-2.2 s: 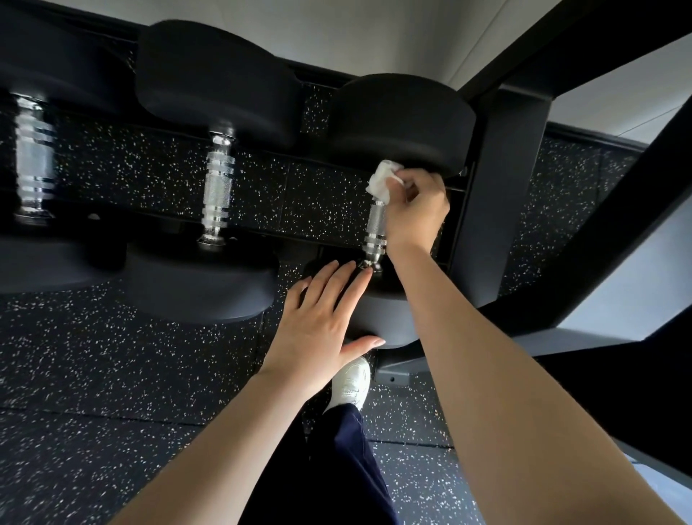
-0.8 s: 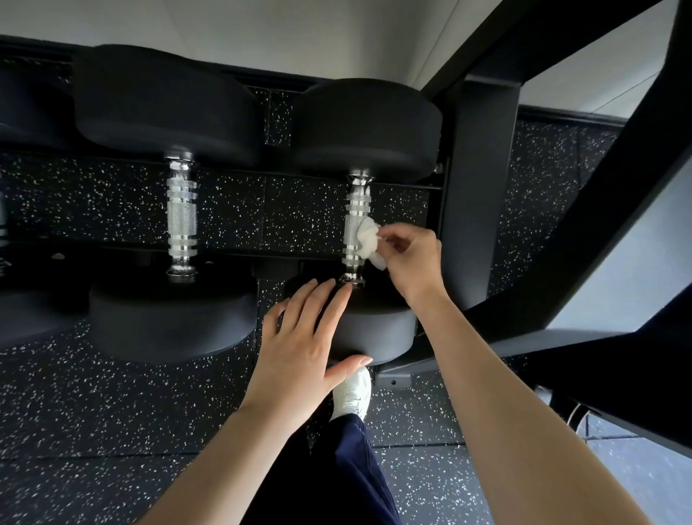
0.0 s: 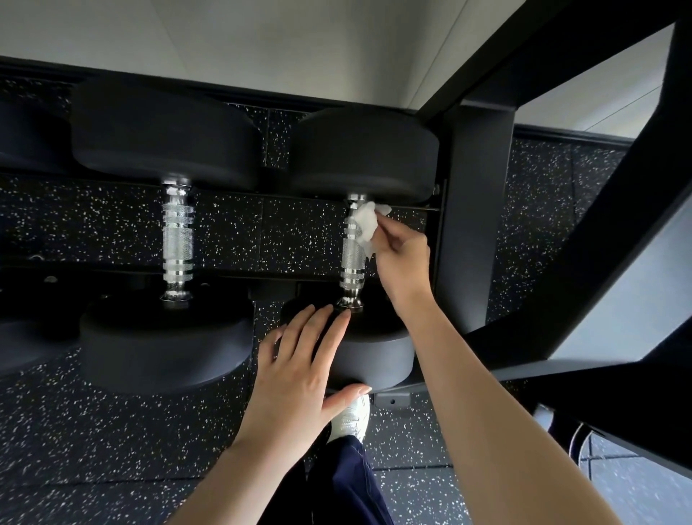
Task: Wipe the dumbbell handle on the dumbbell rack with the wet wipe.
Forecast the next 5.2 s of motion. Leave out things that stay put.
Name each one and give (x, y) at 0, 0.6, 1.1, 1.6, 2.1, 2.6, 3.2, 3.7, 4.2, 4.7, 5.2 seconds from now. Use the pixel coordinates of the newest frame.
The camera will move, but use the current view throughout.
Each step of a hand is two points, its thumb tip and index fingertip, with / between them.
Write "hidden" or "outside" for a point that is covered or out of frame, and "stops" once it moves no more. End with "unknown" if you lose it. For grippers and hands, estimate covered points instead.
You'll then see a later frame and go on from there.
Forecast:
white wet wipe: (367, 223) (363, 224) (367, 235) (366, 276) (365, 278) (341, 285) (336, 288) (328, 250) (329, 216) (326, 288) (298, 276)
left hand: (363, 379)/(337, 314) (364, 381)/(337, 314) (363, 382)/(337, 314) (362, 381)/(337, 314) (364, 381)/(338, 316) (361, 379)/(339, 315) (355, 386)/(316, 312) (356, 385)/(318, 313) (348, 383)/(319, 314) (336, 395)/(302, 320) (240, 384)/(202, 316)
right hand: (370, 226)/(364, 210) (360, 222)/(352, 218) (359, 243)/(348, 232) (360, 290)/(349, 284) (359, 292)/(357, 285) (346, 299)/(337, 291) (341, 300)/(333, 294) (332, 249)/(333, 247) (333, 219)/(330, 215) (336, 276)/(334, 278) (302, 268)/(296, 262)

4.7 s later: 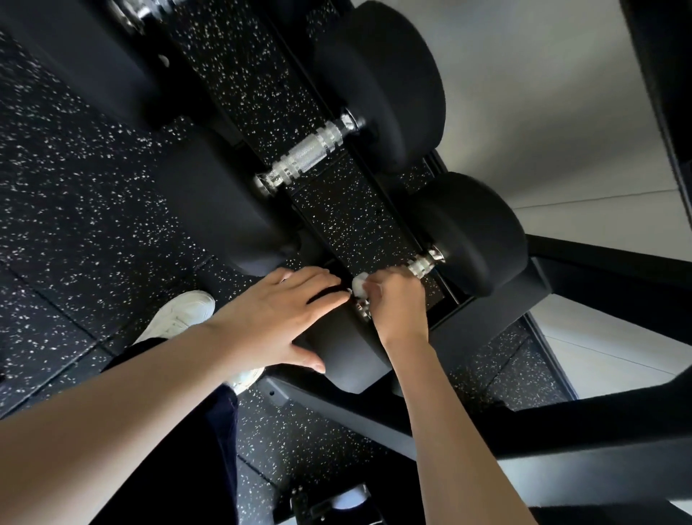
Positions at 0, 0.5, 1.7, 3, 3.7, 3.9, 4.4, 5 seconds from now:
white wet wipe: (360, 285) (386, 270) (321, 129) (347, 145) (347, 149) (346, 150) (335, 157) (298, 188)
left hand: (324, 367)/(340, 294) (291, 302)/(306, 230) (217, 227)/(248, 170) (220, 228)/(246, 174) (219, 227)/(247, 174) (222, 227)/(247, 174) (224, 223)/(247, 174) (220, 227)/(245, 174)
right hand: (376, 284)/(370, 284) (391, 267)/(397, 261) (326, 142)/(328, 132) (350, 152)/(355, 144) (331, 153)/(347, 141) (327, 157)/(348, 141) (307, 169)/(336, 147) (277, 203)/(297, 183)

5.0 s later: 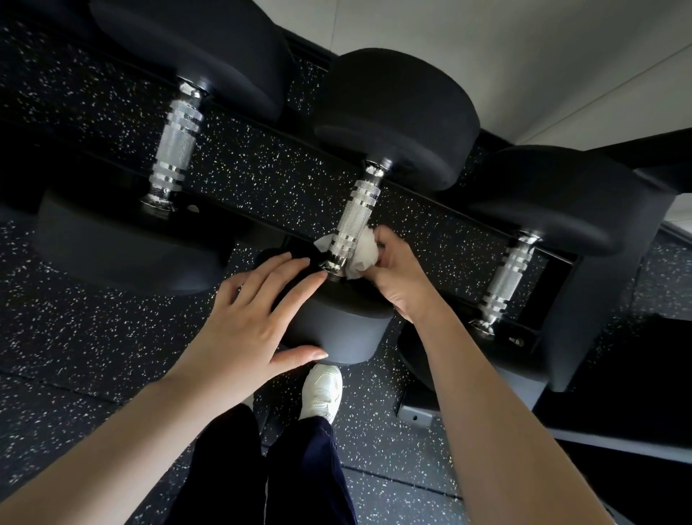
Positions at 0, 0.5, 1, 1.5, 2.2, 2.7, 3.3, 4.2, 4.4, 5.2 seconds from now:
white wet wipe: (359, 252) (358, 262) (322, 251) (315, 247) (335, 188) (344, 170) (298, 190) (170, 89) (172, 91) (152, 146)
left hand: (326, 344)/(315, 277) (322, 343)/(315, 273) (320, 345)/(314, 272) (315, 351)/(293, 261) (310, 348)/(290, 262) (309, 345)/(291, 262) (233, 299)/(215, 248) (105, 240)/(116, 211) stops
right hand: (348, 276)/(357, 249) (362, 282)/(360, 269) (329, 266)/(323, 250) (314, 254)/(319, 243) (338, 189)/(349, 190) (350, 173)/(358, 167) (311, 197)/(315, 190) (179, 98)/(186, 94) (185, 102)/(188, 92) (171, 154)/(168, 145)

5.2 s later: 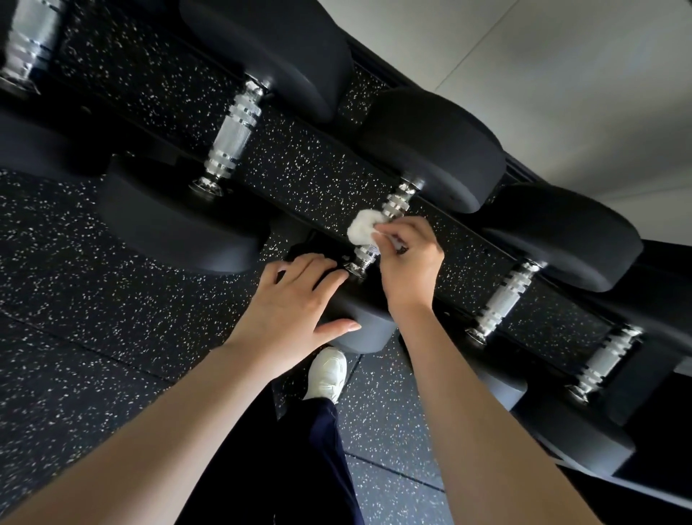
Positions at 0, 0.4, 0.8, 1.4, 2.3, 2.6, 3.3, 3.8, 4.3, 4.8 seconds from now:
white wet wipe: (365, 227) (354, 262) (369, 265) (403, 224) (410, 201) (409, 199) (404, 217) (376, 256) (371, 267) (352, 256)
left hand: (354, 319)/(336, 277) (355, 318)/(337, 279) (355, 317)/(335, 276) (354, 319)/(335, 277) (353, 318)/(336, 278) (354, 318)/(336, 278) (353, 318)/(336, 276) (355, 316)/(337, 275) (355, 319)/(338, 277) (345, 317)/(324, 265)
right hand: (380, 236)/(380, 230) (361, 271)/(362, 263) (379, 273)/(375, 267) (403, 237)/(406, 222) (415, 199)/(409, 205) (407, 199)/(410, 202) (397, 226)/(402, 223) (371, 270)/(375, 261) (370, 274)/(378, 272) (345, 259)/(352, 249)

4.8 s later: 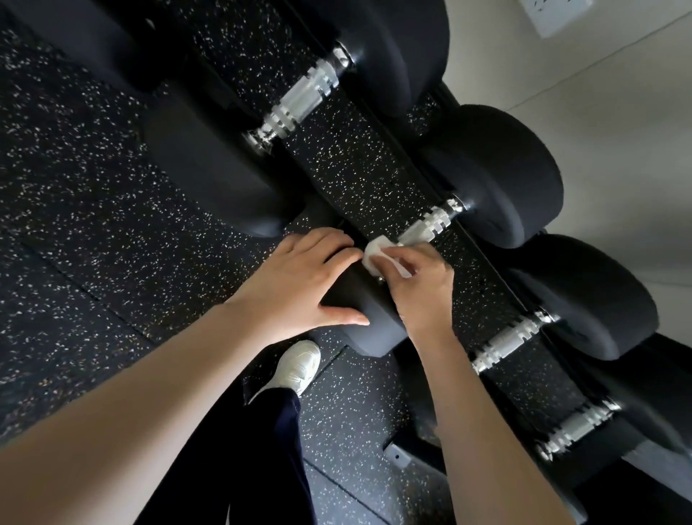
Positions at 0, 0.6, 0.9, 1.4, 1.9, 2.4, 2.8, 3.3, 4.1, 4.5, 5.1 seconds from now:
white wet wipe: (381, 255) (380, 241) (402, 221) (433, 197) (443, 210) (394, 182) (333, 91) (338, 66) (267, 130) (277, 139) (344, 80)
left hand: (365, 313)/(352, 256) (364, 312)/(356, 256) (364, 310)/(358, 254) (365, 310)/(357, 255) (369, 313)/(354, 255) (304, 238)/(282, 180) (214, 181)/(218, 121) (210, 173)/(225, 115) stops
right hand: (374, 256)/(382, 248) (379, 237)/(386, 238) (402, 216)/(411, 221) (436, 197)/(447, 196) (450, 213)/(461, 215) (400, 184)/(404, 183) (339, 92)/(343, 94) (346, 67)/(350, 64) (269, 134)/(274, 128) (283, 145)/(284, 136) (350, 87)/(354, 76)

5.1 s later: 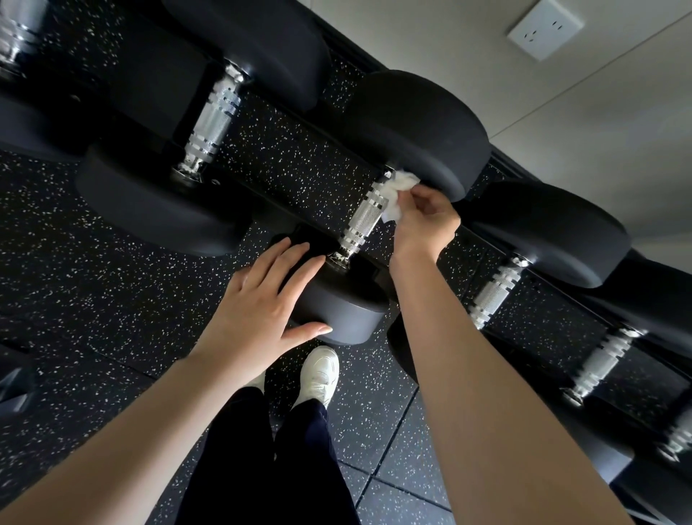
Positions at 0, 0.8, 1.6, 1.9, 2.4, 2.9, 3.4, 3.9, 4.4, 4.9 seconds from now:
white wet wipe: (397, 192) (387, 202) (357, 249) (359, 258) (334, 248) (325, 240) (332, 229) (339, 212) (366, 174) (380, 185)
left hand: (328, 321)/(316, 259) (329, 321)/(317, 259) (327, 321)/(315, 260) (326, 320)/(314, 259) (323, 323)/(317, 258) (315, 323)/(313, 256) stops
right hand: (402, 195)/(406, 188) (380, 227)/(385, 203) (351, 270)/(360, 252) (357, 270)/(356, 262) (334, 255)/(335, 243) (320, 244)/(326, 235) (331, 226)/(343, 226) (346, 208)/(348, 210) (373, 169)/(375, 171) (382, 186)/(386, 187)

